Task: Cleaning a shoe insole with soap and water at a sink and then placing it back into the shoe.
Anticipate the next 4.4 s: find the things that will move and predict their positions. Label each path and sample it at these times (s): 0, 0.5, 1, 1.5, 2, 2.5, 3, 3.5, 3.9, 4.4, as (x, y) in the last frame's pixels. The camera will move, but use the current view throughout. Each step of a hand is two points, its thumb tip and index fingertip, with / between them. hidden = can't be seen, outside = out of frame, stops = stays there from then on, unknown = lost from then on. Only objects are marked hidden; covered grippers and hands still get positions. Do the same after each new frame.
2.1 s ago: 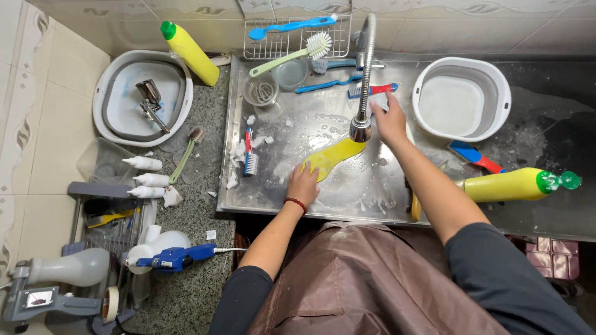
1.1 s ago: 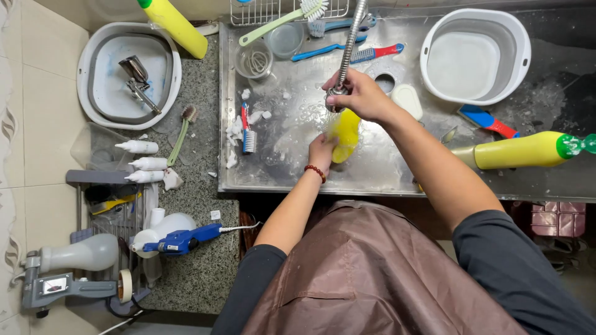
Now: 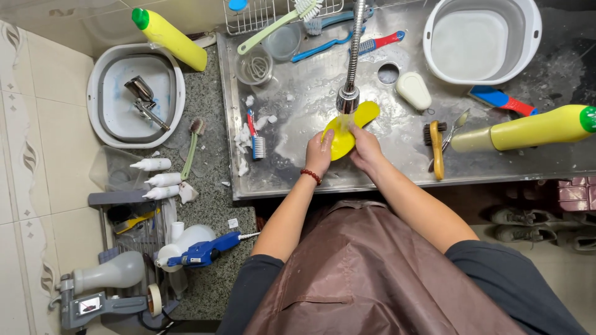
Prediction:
yellow and grey shoe insole: (348, 128) (329, 138) (322, 141) (375, 130) (378, 132) (371, 130) (351, 124) (352, 133) (361, 126) (361, 134)
left hand: (331, 131)/(333, 139) (308, 147)/(312, 145) (285, 145)/(287, 140) (330, 114)/(338, 120) (336, 114)/(342, 119) (337, 132)/(331, 119) (330, 135)/(331, 149) (349, 127)/(349, 123) (361, 126)/(360, 120) (357, 115)/(353, 110)
right hand: (349, 126)/(342, 123) (349, 121)/(342, 117) (359, 125)/(347, 134) (419, 114)/(414, 115) (418, 131)/(417, 124) (394, 124)/(390, 119) (352, 117)/(344, 118) (349, 133)/(345, 130) (356, 140)/(353, 131) (356, 144)/(353, 141)

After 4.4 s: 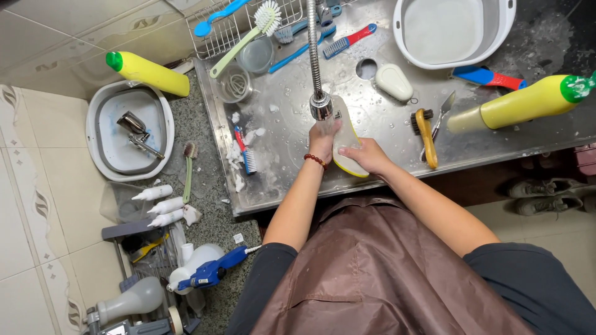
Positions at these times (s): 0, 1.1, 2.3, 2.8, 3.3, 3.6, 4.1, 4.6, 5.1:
yellow and grey shoe insole: (346, 139) (327, 130) (336, 125) (322, 131) (317, 152) (299, 173) (279, 184) (320, 144) (337, 139)
flexible chrome faucet sprayer: (320, 106) (320, 106) (320, 106) (323, 109) (302, 101) (263, 85) (257, 99) (300, 103) (322, 97)
left hand: (340, 121)/(336, 115) (297, 155)/(297, 142) (328, 120)/(335, 116) (330, 134)/(323, 118) (315, 151)/(320, 143) (296, 168)/(300, 160) (273, 178)/(281, 172) (318, 143)/(313, 130) (328, 123)/(329, 115)
right hand: (342, 151)/(340, 147) (355, 117)/(348, 114) (332, 136)/(328, 136) (319, 135)/(326, 82) (295, 117)/(290, 92) (258, 102)/(254, 78) (250, 110)/(250, 93) (298, 120)/(291, 97) (322, 115)/(312, 86)

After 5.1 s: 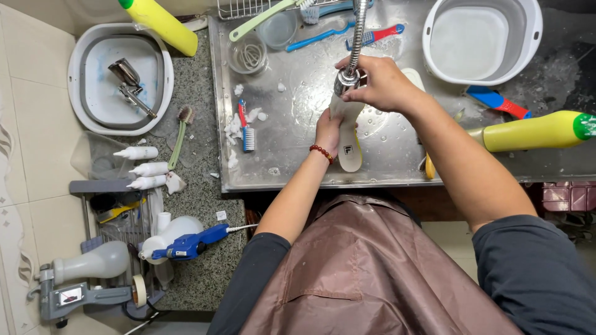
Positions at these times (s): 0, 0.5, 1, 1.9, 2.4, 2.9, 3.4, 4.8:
yellow and grey shoe insole: (348, 130) (352, 133) (366, 139) (365, 139) (348, 134) (342, 131) (312, 115) (392, 116)
left hand: (342, 113)/(344, 106) (336, 103)/(337, 93) (334, 123)/(333, 117) (340, 109)/(344, 110) (337, 108)/(341, 105) (321, 98)/(326, 105) (263, 102)/(273, 105) (338, 110)/(345, 111)
right hand: (347, 101)/(342, 69) (356, 135)/(356, 136) (374, 132)/(372, 136) (344, 104)/(346, 69) (350, 109)/(349, 117) (334, 100)/(330, 101) (347, 114)/(341, 112) (445, 107)/(440, 108)

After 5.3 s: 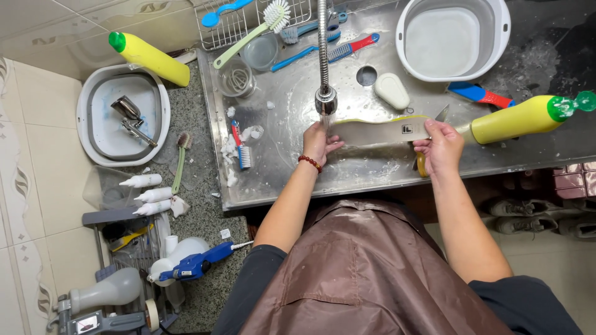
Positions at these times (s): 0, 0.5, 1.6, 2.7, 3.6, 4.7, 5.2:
yellow and grey shoe insole: (378, 131) (368, 134) (336, 136) (331, 143) (340, 136) (322, 123) (325, 123)
left hand: (327, 123)/(330, 123) (324, 123)/(325, 116) (321, 118)/(323, 113) (315, 111)/(313, 110) (332, 124)/(333, 114) (326, 113)/(334, 105) (312, 104)/(325, 107)
right hand: (429, 120)/(425, 122) (404, 146)/(408, 126) (338, 115)/(335, 121) (327, 120)/(322, 121) (335, 114)/(334, 111) (331, 125)/(325, 122) (331, 133)/(329, 138)

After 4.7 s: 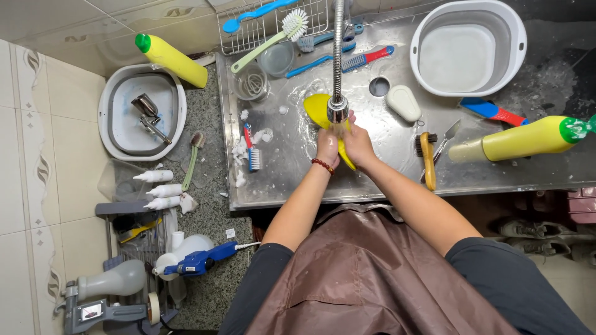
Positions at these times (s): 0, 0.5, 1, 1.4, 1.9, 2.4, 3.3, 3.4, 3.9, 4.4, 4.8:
yellow and grey shoe insole: (333, 128) (337, 128) (348, 141) (381, 147) (360, 135) (327, 134) (373, 129) (377, 129) (381, 130) (381, 138) (374, 136)
left hand: (338, 118)/(347, 111) (325, 109)/(337, 112) (335, 117)/(347, 116) (339, 126)/(339, 126) (325, 117)/(332, 118) (294, 129)/(299, 130) (328, 126)/(328, 122) (332, 125)/(326, 114) (332, 120)/(342, 121) (352, 127)/(347, 131) (340, 131)/(342, 127)
right hand: (342, 131)/(337, 128) (342, 138)/(340, 143) (354, 144)/(354, 157) (401, 150)/(395, 157) (385, 135)/(384, 133) (355, 119)/(352, 125) (409, 129)/(413, 105) (415, 126)/(421, 105) (422, 125)/(422, 116) (421, 124)/(420, 114) (413, 120)/(414, 115)

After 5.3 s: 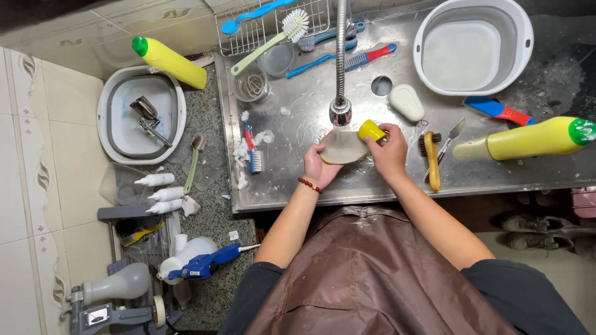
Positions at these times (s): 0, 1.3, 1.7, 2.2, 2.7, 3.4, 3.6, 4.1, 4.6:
yellow and grey shoe insole: (350, 143) (370, 145) (381, 138) (371, 135) (338, 140) (356, 128) (354, 130) (357, 136) (354, 137)
left hand: (323, 144)/(338, 128) (356, 126)/(356, 116) (331, 138)/(332, 140) (323, 142)/(328, 144) (324, 132)/(336, 124) (351, 139)/(353, 122) (361, 144)/(346, 129) (353, 149)/(338, 131) (348, 145)/(350, 131)
right hand: (366, 138)/(377, 128) (361, 157)/(367, 139) (364, 139)/(372, 132) (362, 136)/(366, 128) (330, 149)/(335, 127) (366, 108)/(347, 100) (376, 107)/(352, 104) (389, 102)/(368, 106) (379, 101)/(361, 113)

